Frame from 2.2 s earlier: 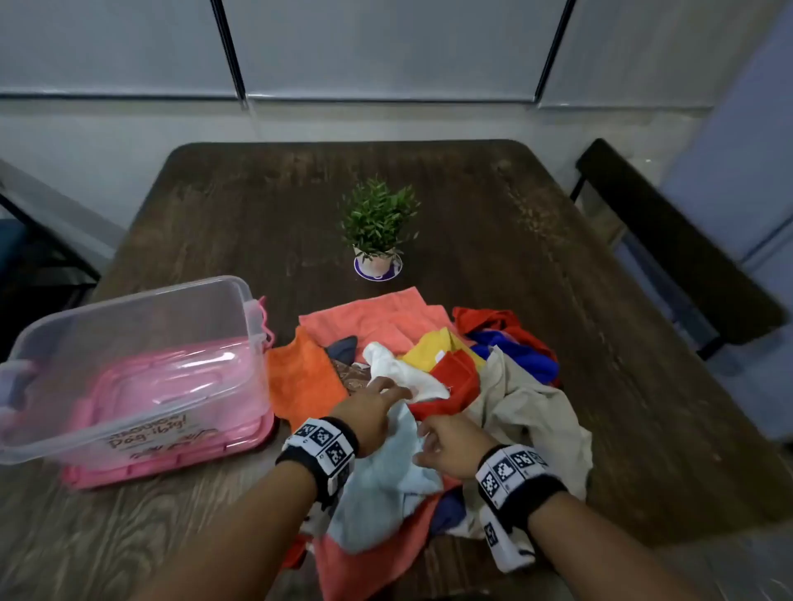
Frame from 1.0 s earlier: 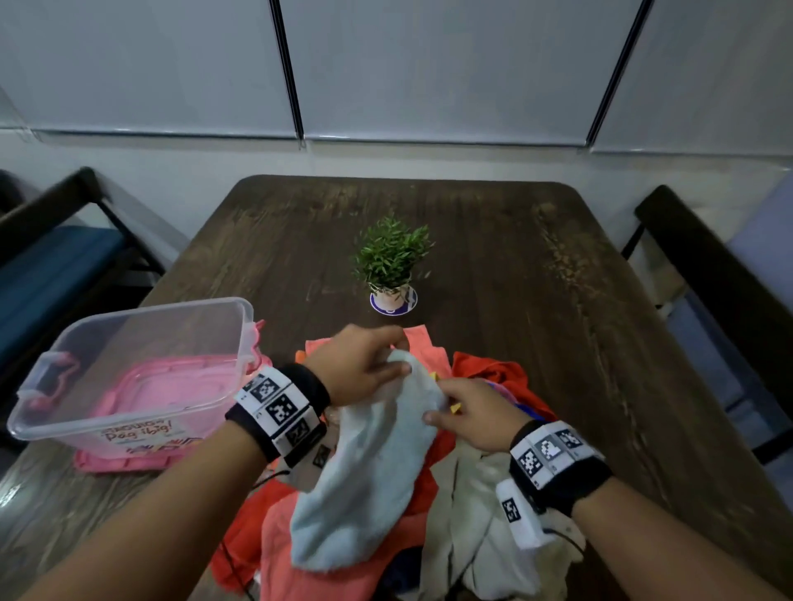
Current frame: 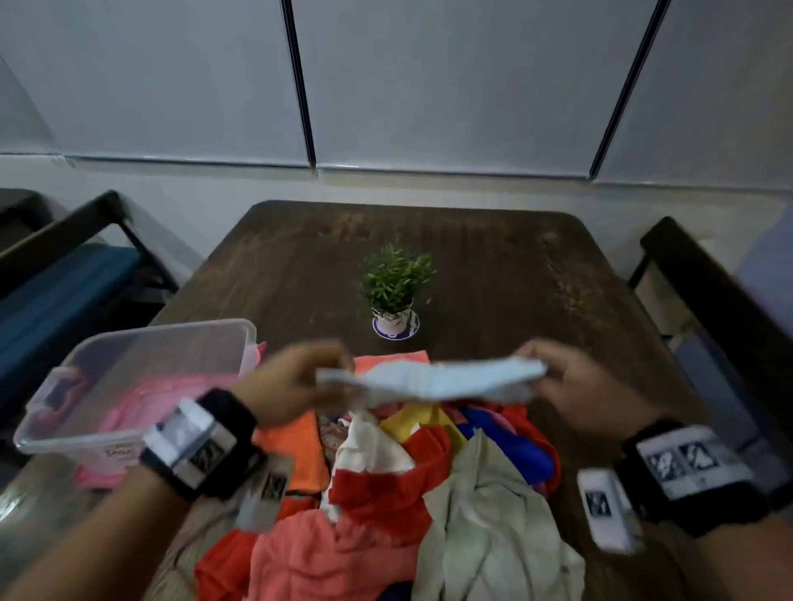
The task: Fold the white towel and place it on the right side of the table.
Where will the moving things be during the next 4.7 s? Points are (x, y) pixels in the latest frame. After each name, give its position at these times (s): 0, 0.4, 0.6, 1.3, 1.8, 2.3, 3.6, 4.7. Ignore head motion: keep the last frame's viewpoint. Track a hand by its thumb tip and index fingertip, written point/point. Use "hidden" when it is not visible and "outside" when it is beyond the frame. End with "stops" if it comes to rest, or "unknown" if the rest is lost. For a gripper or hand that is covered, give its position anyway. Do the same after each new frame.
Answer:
pale bluish-white towel: (431, 380) (420, 493) (415, 480) (411, 439) (411, 439) (410, 439) (409, 437) (408, 357)
left hand: (353, 390)/(345, 383) (355, 517)/(347, 514) (337, 506)/(337, 500) (342, 425)/(339, 413) (342, 462)/(338, 462) (345, 491)/(334, 483) (353, 486)/(342, 478) (311, 315)/(308, 296)
right hand: (523, 381)/(507, 382) (503, 501)/(495, 508) (496, 479)/(496, 489) (470, 430)/(486, 436) (479, 467)/(484, 455) (483, 461)/(482, 459) (490, 447)/(488, 453) (510, 328)/(510, 303)

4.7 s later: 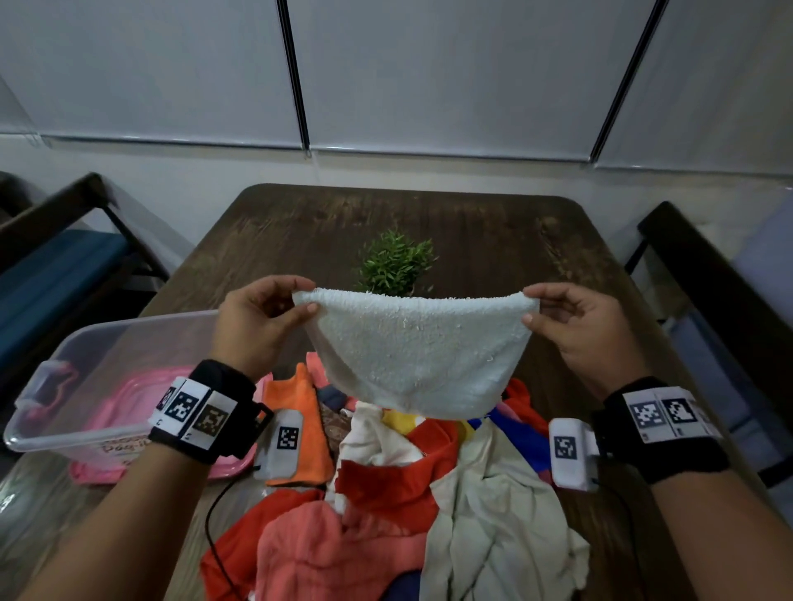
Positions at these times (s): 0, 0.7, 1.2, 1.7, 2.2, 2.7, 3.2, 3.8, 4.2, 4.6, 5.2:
pale bluish-white towel: (419, 349) (422, 359) (415, 466) (420, 473) (431, 437) (593, 364) (745, 482) (706, 599) (688, 585) (678, 573) (681, 580)
left hand: (316, 307)/(313, 287) (289, 318)/(286, 303) (337, 393)/(334, 397) (420, 402)/(416, 397) (413, 394)/(442, 357) (563, 337)/(560, 335) (648, 416)/(659, 414) outside/(633, 583) (617, 535)/(612, 530) (618, 553)/(612, 514) (631, 581)/(636, 546)
right hand: (523, 319)/(524, 293) (565, 314)/(561, 299) (496, 401)/(499, 402) (423, 406)/(427, 402) (467, 388)/(457, 374) (680, 352)/(671, 336) (778, 432)/(765, 423) outside (698, 591)/(696, 549) (696, 588)/(696, 577) (683, 599)/(675, 560)

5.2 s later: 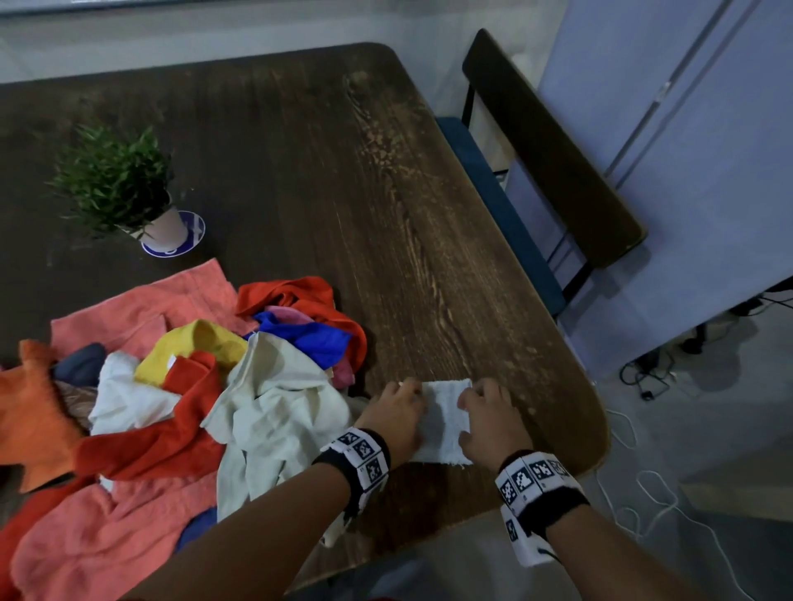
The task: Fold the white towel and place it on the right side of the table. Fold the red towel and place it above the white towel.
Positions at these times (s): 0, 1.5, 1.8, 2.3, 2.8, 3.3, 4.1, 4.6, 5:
pale bluish-white towel: (444, 421) (409, 430) stops
red towel: (167, 434) (167, 434) (167, 434) (167, 434) (69, 449) outside outside outside outside
left hand: (419, 432)/(427, 399) (412, 426)/(416, 377) (327, 393)/(335, 372) (103, 439)/(101, 423) outside outside outside outside outside
right hand: (461, 430)/(457, 399) (445, 407)/(445, 389) (369, 376)/(363, 374) (165, 431)/(157, 429) (31, 443)/(21, 396) outside outside (19, 194)/outside (56, 251)/(27, 252)

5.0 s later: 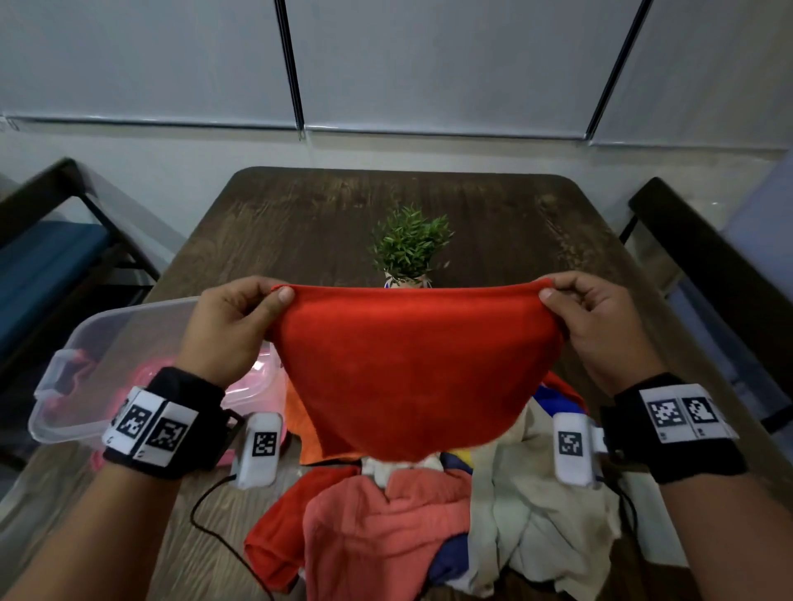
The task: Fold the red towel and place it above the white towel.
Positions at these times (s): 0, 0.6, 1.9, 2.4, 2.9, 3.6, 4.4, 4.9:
red towel: (415, 366) (420, 366) (421, 481) (420, 480) (411, 450) (448, 362) (428, 458) (433, 455)
left hand: (292, 292)/(301, 300) (312, 323)/(316, 340) (336, 459)/(347, 445) (340, 465)/(339, 439) (417, 398)/(409, 387) (389, 351)/(381, 346) (372, 447)/(384, 441) (406, 421)/(396, 429)
right hand: (542, 291)/(531, 288) (535, 347)/(529, 346) (483, 424)/(481, 402) (475, 419)/(477, 409) (433, 412)/(432, 388) (505, 337)/(496, 334) (472, 440)/(465, 434) (470, 433)/(473, 436)

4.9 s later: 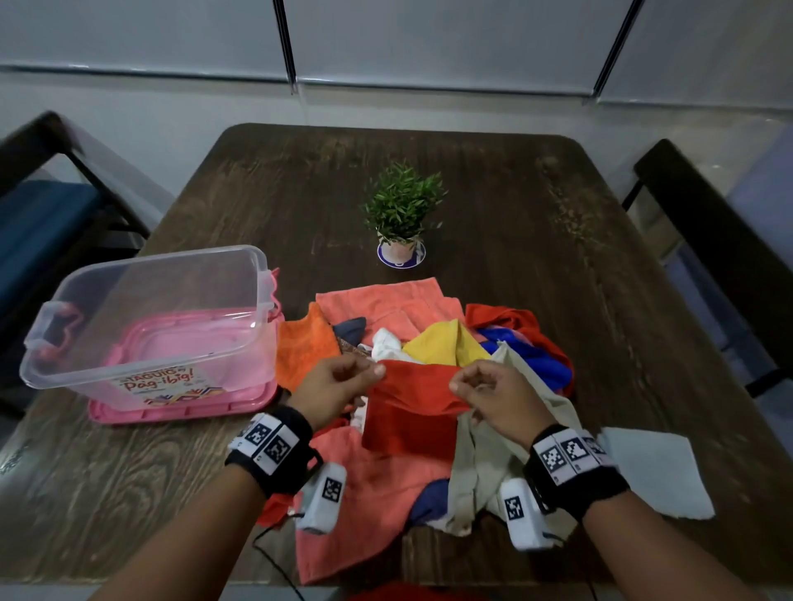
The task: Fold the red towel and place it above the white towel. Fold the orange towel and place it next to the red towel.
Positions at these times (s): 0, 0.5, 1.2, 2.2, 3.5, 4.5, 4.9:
red towel: (415, 406) (413, 404) (413, 419) (454, 381) (626, 380) (630, 391) (630, 391)
left hand: (388, 372)/(379, 380) (371, 434)/(377, 412) (386, 409)/(370, 391) (417, 384)/(411, 352) (609, 401)/(601, 357) (584, 355)/(593, 358) (458, 353)/(470, 355)
right hand: (452, 385)/(454, 388) (451, 433)/(449, 418) (438, 423)/(456, 400) (483, 385)/(494, 342) (673, 407)/(661, 376) (597, 359)/(595, 358) (495, 356)/(490, 357)

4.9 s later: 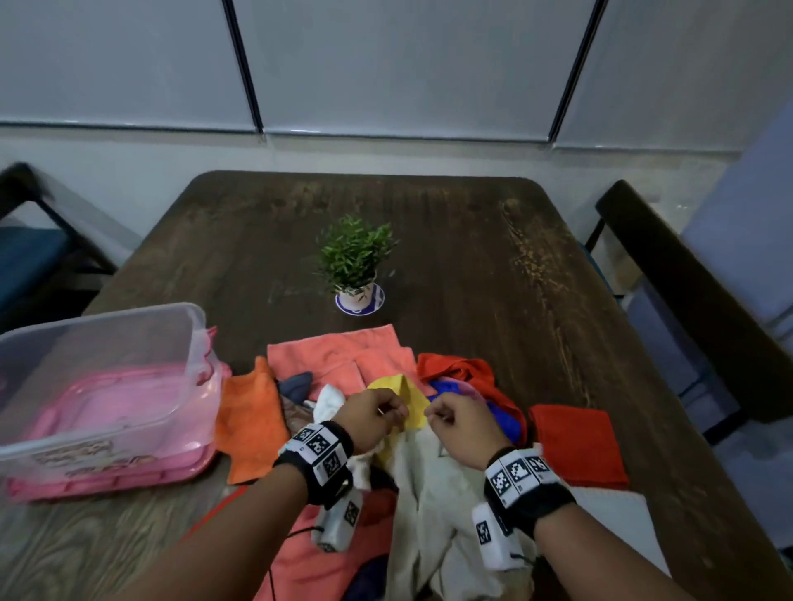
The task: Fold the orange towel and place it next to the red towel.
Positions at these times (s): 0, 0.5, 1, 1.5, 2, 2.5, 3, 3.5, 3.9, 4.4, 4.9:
orange towel: (250, 419) (250, 419) (255, 420) (255, 424) (257, 405) (275, 432) (290, 387) (302, 395) (306, 466) (328, 471) (328, 480)
left hand: (393, 415)/(404, 418) (259, 463)/(253, 456) (250, 463)/(223, 432) (241, 449)/(244, 436) (240, 425)/(248, 372) (245, 387)/(236, 391) (196, 339)/(202, 343) (196, 379)/(199, 374) (205, 400)/(207, 393) (251, 441)/(251, 449) (254, 512)/(252, 504)
right hand: (431, 418)/(425, 419) (322, 474)/(312, 472) (282, 494)/(279, 486) (285, 478)/(283, 460) (273, 421)/(266, 414) (300, 393)/(293, 386) (345, 352)/(350, 356) (377, 364)/(374, 360) (381, 386)/(378, 382) (391, 442)/(391, 452) (382, 511)/(391, 503)

